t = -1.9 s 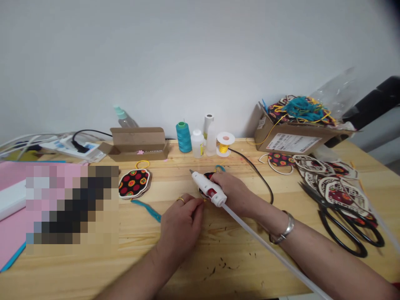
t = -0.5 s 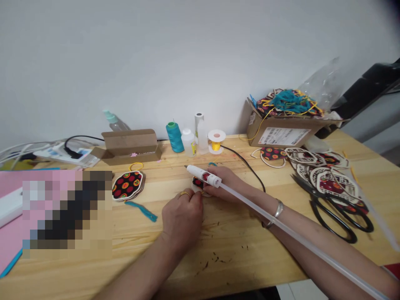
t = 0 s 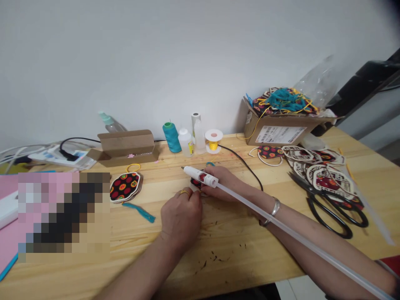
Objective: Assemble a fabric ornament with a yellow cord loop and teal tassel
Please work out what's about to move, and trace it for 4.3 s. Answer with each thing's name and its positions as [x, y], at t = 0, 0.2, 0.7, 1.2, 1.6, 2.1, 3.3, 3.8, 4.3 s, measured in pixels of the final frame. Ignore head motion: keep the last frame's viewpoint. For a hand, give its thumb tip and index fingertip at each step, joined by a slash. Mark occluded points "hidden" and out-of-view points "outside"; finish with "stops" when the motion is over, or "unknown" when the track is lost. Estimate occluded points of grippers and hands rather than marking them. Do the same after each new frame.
white hot glue gun: [203, 177] [203, 177] [202, 177] [200, 181] [197, 183] [197, 183] [229, 162] [227, 164] [232, 163]
left hand: [195, 196]/[196, 200] [195, 197]/[196, 200] [197, 198]/[198, 198] [194, 198]/[195, 200] [192, 198]/[195, 196] [191, 200]/[199, 192] [180, 188]/[185, 172] [179, 192]/[183, 174] [189, 200]/[204, 193]
right hand: [205, 188]/[202, 186] [205, 188]/[204, 186] [202, 186]/[203, 186] [198, 189]/[201, 187] [197, 190]/[200, 185] [198, 191]/[201, 185] [222, 181]/[216, 172] [217, 181]/[213, 174] [219, 176]/[217, 173]

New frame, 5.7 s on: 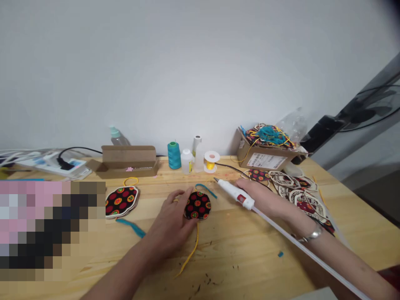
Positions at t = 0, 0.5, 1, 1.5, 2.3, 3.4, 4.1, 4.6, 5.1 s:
white hot glue gun: [239, 195] [240, 192] [237, 187] stops
patterned fabric ornament with yellow cord and teal tassel: [198, 206] [198, 205] [198, 206] [198, 201] [195, 198] [191, 197] [188, 192] stops
left hand: [192, 214]/[193, 188] [191, 216]/[193, 188] [194, 217]/[192, 187] [195, 214]/[189, 181] [192, 199]/[195, 194] [187, 198]/[187, 197] [190, 202]/[190, 200] [190, 201]/[187, 202] [191, 202]/[187, 203]
right hand: [237, 200]/[234, 196] [243, 198]/[241, 192] [253, 190]/[240, 179] unknown

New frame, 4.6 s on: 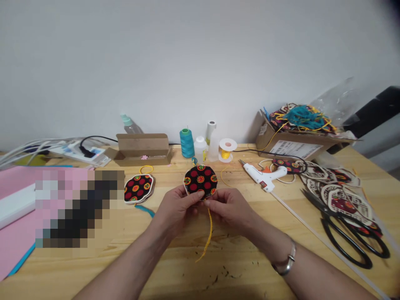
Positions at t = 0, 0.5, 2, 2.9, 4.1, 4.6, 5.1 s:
right hand: [204, 203]/[209, 209] [206, 202]/[211, 209] [204, 229]/[195, 230] [208, 204]/[209, 219] [211, 208]/[211, 222] [211, 204]/[212, 218] [212, 204]/[211, 218]

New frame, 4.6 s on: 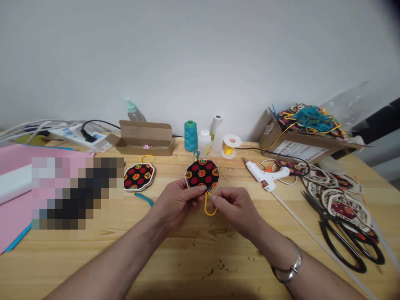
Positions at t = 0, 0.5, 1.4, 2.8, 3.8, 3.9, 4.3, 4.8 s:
patterned fabric ornament with yellow cord and teal tassel: [202, 175] [203, 175] [204, 176] [209, 179] [210, 185] [209, 184] [209, 181] [208, 181]
left hand: [208, 188]/[203, 188] [208, 188]/[204, 188] [209, 190]/[204, 189] [211, 196]/[209, 200] [207, 184]/[209, 186] stops
right hand: [212, 198]/[212, 211] [213, 197]/[211, 211] [210, 191]/[215, 200] [208, 194]/[205, 195] [209, 199]/[214, 202] [208, 199]/[213, 202] [209, 195]/[210, 198] [212, 187]/[211, 197]

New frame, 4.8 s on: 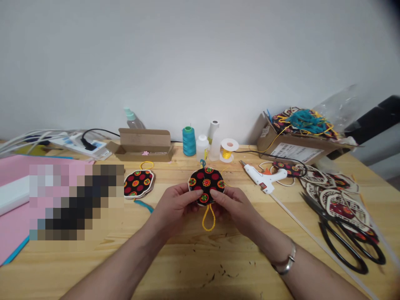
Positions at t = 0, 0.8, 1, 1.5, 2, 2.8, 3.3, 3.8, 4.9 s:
patterned fabric ornament with yellow cord and teal tassel: [206, 186] [207, 185] [206, 186] [205, 187] [207, 187] [212, 192] [213, 193] [212, 194] [209, 190]
left hand: [205, 191]/[206, 190] [201, 192]/[200, 189] [199, 192]/[201, 190] [195, 188]/[197, 189] [200, 184]/[206, 184] [214, 197]/[219, 191] [215, 200]/[222, 196] [214, 199]/[220, 195] [208, 194]/[213, 190]
right hand: [210, 191]/[210, 202] [210, 194]/[205, 194] [209, 197]/[205, 198] [209, 197]/[206, 199] [212, 193]/[211, 198] [216, 193]/[216, 195] [218, 193]/[218, 196] [219, 192]/[218, 196] [244, 169]/[242, 176]

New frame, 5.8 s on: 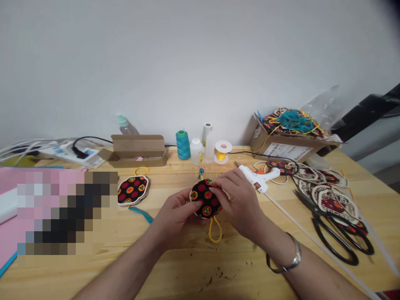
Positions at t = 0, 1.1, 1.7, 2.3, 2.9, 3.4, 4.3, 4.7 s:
patterned fabric ornament with yellow cord and teal tassel: [206, 198] [208, 203] [207, 198] [203, 192] [203, 192] [206, 198] [208, 190] [211, 189]
left hand: [205, 200]/[208, 194] [209, 206]/[214, 198] [206, 202]/[209, 195] [203, 199]/[207, 193] [201, 196]/[205, 191] [204, 201]/[208, 193] [210, 206]/[212, 211] [213, 208]/[213, 215]
right hand: [214, 186]/[210, 188] [213, 189]/[213, 194] [224, 185]/[224, 195] [203, 219]/[195, 216] [200, 256]/[209, 254] [207, 203]/[206, 202] stops

